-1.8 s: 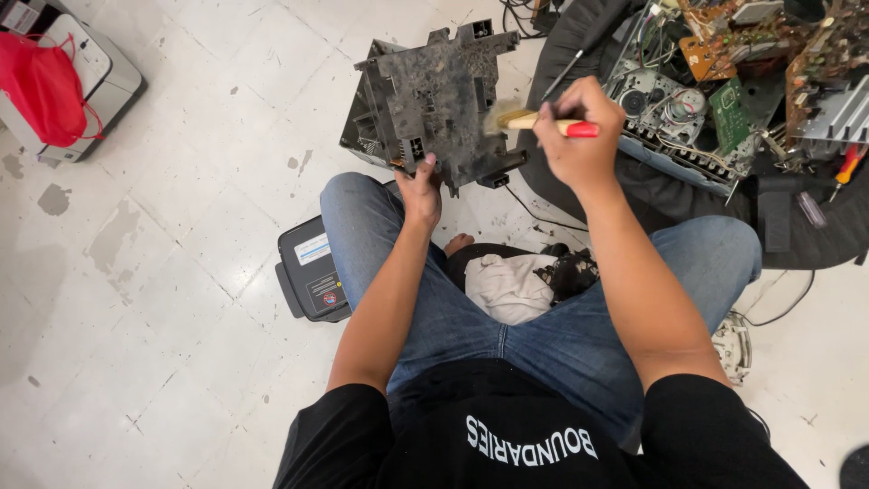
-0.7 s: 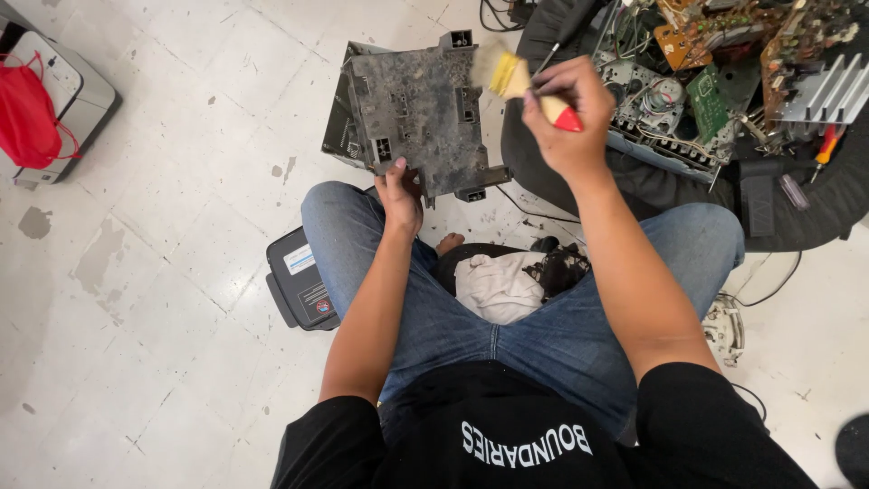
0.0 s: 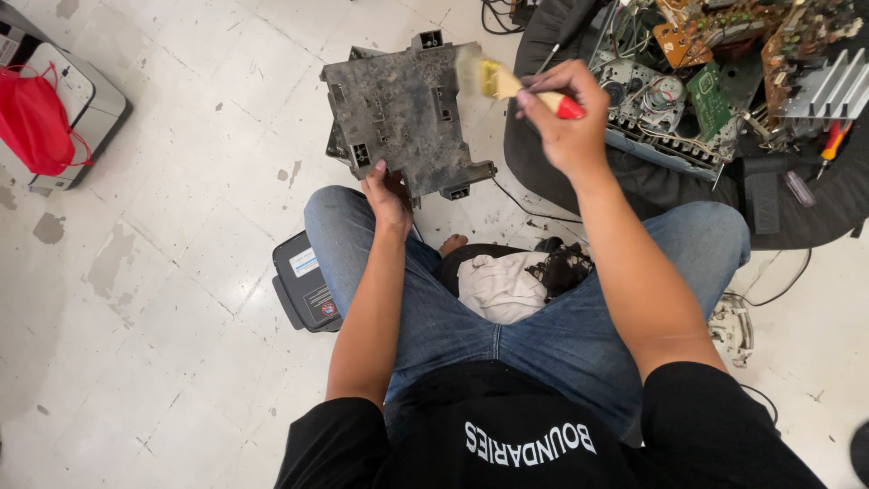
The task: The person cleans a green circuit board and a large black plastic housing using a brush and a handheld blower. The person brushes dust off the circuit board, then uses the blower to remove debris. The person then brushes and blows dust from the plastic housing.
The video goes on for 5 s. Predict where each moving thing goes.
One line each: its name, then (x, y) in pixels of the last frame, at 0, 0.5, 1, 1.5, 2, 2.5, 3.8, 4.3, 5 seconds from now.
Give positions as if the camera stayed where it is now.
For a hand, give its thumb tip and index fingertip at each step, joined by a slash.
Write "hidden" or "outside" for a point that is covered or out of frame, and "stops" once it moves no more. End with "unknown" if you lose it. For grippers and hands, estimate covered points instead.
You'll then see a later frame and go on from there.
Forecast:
dusty black plastic housing: (402, 117) (402, 120) (397, 122) (388, 116) (381, 116) (379, 115) (392, 108) (392, 112) (400, 105)
paintbrush with red-tipped handle: (519, 88) (510, 122) (518, 96) (498, 143) (503, 127) (496, 136) (486, 151) (465, 145) (446, 175)
left hand: (384, 165)/(388, 169) (382, 169)/(384, 178) (379, 172)/(393, 157) (370, 170)/(381, 161) (375, 175)/(375, 191) (371, 180)/(374, 185) (403, 176)/(380, 171) (380, 162)/(363, 153) (398, 161)/(378, 156)
right hand: (524, 94)/(537, 93) (510, 122)/(525, 120) (525, 98)/(536, 101) (492, 139)/(512, 139) (504, 118)/(522, 127) (500, 125)/(518, 133) (486, 135)/(502, 141) (456, 148)/(474, 151) (440, 178)/(457, 182)

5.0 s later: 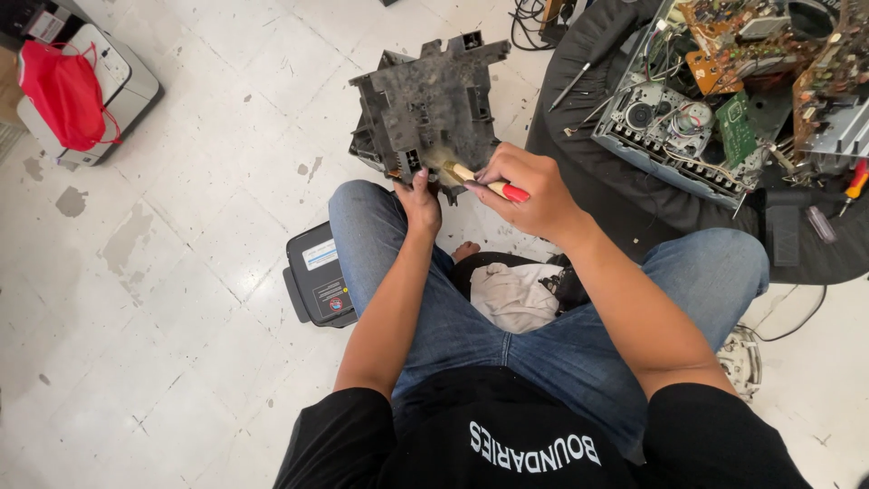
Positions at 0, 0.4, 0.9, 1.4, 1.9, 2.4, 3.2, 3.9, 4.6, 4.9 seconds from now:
dusty black plastic housing: (429, 111) (431, 120) (451, 124) (489, 161) (491, 166) (487, 166) (476, 156) (474, 153) (464, 141) (453, 140)
paintbrush with red-tipped handle: (477, 179) (478, 179) (499, 162) (535, 125) (542, 109) (539, 120) (548, 117) (534, 126) (519, 150) (506, 162)
left hand: (422, 165)/(403, 159) (440, 172)/(414, 160) (442, 179)/(424, 169) (477, 172)/(452, 164) (474, 171)/(455, 165) (465, 172)/(451, 166) (458, 167)/(441, 167) (451, 169)/(439, 162) (434, 161)/(421, 159) (429, 156)/(416, 156)
right hand: (470, 182)/(486, 187) (469, 180)/(487, 183) (495, 148)/(514, 162) (537, 101)/(557, 121) (546, 99)/(561, 120) (537, 112)/(559, 117) (555, 104)/(567, 110) (532, 114)/(548, 122) (513, 138)/(529, 139) (501, 155)/(519, 156)

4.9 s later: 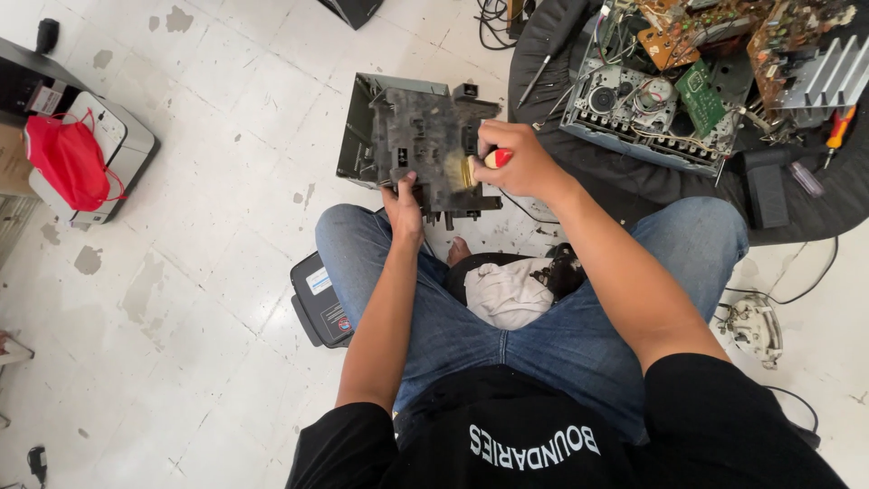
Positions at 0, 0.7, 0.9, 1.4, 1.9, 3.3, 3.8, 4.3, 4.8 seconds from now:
dusty black plastic housing: (430, 149) (413, 145) (413, 140) (409, 137) (410, 141) (435, 144) (431, 152) (425, 152) (434, 151)
paintbrush with red-tipped handle: (478, 166) (466, 171) (449, 169) (449, 184) (457, 153) (496, 111) (498, 114) (496, 133) (497, 117)
left hand: (409, 169)/(397, 170) (398, 168)/(388, 173) (407, 166)/(390, 170) (413, 165)/(392, 168) (399, 167)/(389, 171) (425, 178)/(402, 168) stops
right hand: (472, 160)/(489, 158) (458, 159)/(473, 156) (447, 163)/(463, 166) (441, 176)/(461, 177) (457, 148)/(473, 155) (505, 93)/(513, 106) (498, 102)/(511, 109) (493, 121)/(514, 127) (499, 108)/(516, 122)

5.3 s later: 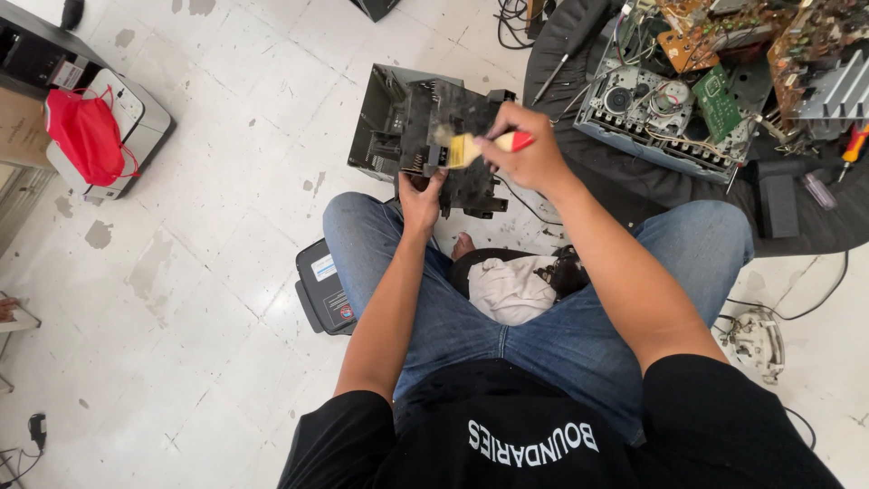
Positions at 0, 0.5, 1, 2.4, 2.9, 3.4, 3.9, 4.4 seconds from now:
dusty black plastic housing: (451, 144) (451, 145) (449, 149) (447, 152) (454, 156) (463, 159) stops
paintbrush with red-tipped handle: (482, 147) (486, 135) (492, 122) (485, 128) (498, 110) (513, 103) (512, 97) (508, 106)
left hand: (444, 168)/(415, 152) (447, 170)/(419, 157) (444, 172)/(418, 160) (443, 175)/(419, 163) (442, 174)/(424, 167) (442, 180)/(429, 176) (451, 179)/(435, 169) (446, 180)/(431, 169)
right hand: (480, 140)/(494, 136) (482, 128)/(501, 133) (496, 110)/(510, 120) (484, 124)/(502, 127) (501, 102)/(518, 111) (514, 91)/(534, 109) (513, 83)/(537, 102) (513, 90)/(534, 106)

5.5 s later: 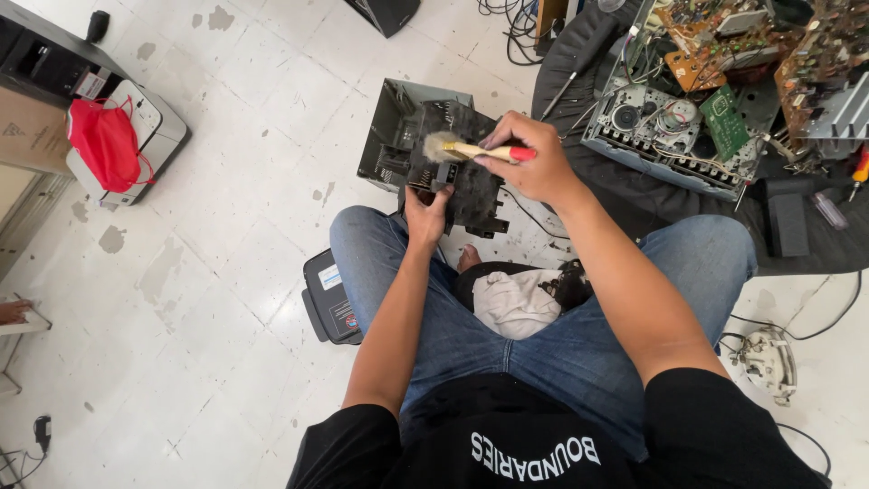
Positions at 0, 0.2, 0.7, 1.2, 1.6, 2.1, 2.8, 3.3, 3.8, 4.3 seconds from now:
dusty black plastic housing: (455, 163) (451, 163) (454, 167) (458, 170) (455, 159) (448, 160) (437, 153) (423, 147) (418, 151) (415, 152)
paintbrush with red-tipped handle: (478, 151) (475, 156) (483, 155) (482, 149) (513, 138) (488, 160) (480, 172) (470, 175) (494, 156) (484, 161)
left hand: (451, 186)/(426, 174) (450, 184)/(424, 172) (453, 185)/(429, 174) (453, 185)/(432, 175) (437, 181)/(424, 177) (434, 181)/(419, 178) (425, 178)/(413, 181) (418, 177)/(409, 184) (417, 180)/(403, 185) (408, 183)/(401, 190)
right hand: (477, 157)/(494, 150) (473, 161)/(488, 161) (480, 156)/(496, 156) (477, 155)/(495, 153) (515, 126)/(526, 132) (484, 150)/(498, 157) (482, 159)/(490, 166) (472, 161)/(477, 170) (504, 144)/(508, 146) (490, 152)/(502, 159)

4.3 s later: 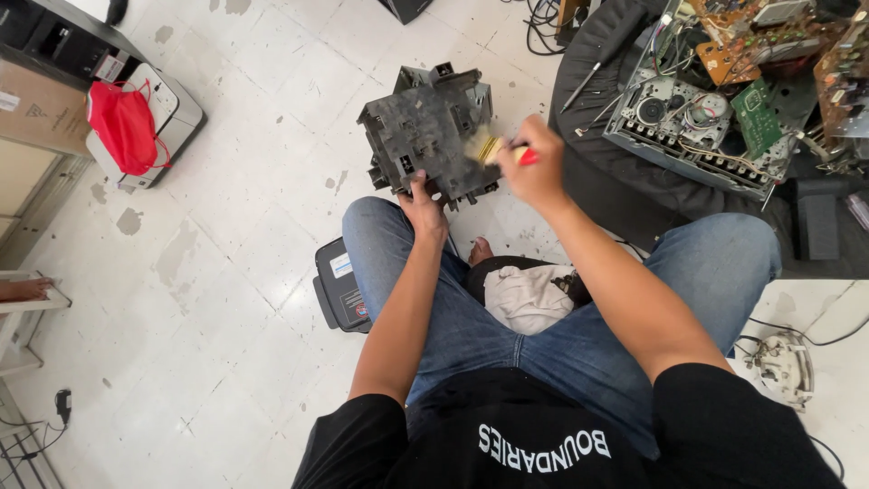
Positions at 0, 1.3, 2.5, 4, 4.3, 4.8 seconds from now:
dusty black plastic housing: (429, 140) (464, 143) (439, 135) (428, 128) stops
paintbrush with red-tipped handle: (500, 151) (515, 129) (526, 134) (500, 171) stops
left hand: (421, 171)/(413, 178) (453, 171)/(436, 165) (433, 167)/(414, 168) (442, 181)/(406, 167) (443, 178)/(409, 164) (441, 176)/(402, 163)
right hand: (505, 141)/(518, 149) (513, 123)/(527, 131) (526, 121)/(535, 134) (496, 156)/(510, 166) (503, 160)/(514, 167) (501, 162)/(513, 167)

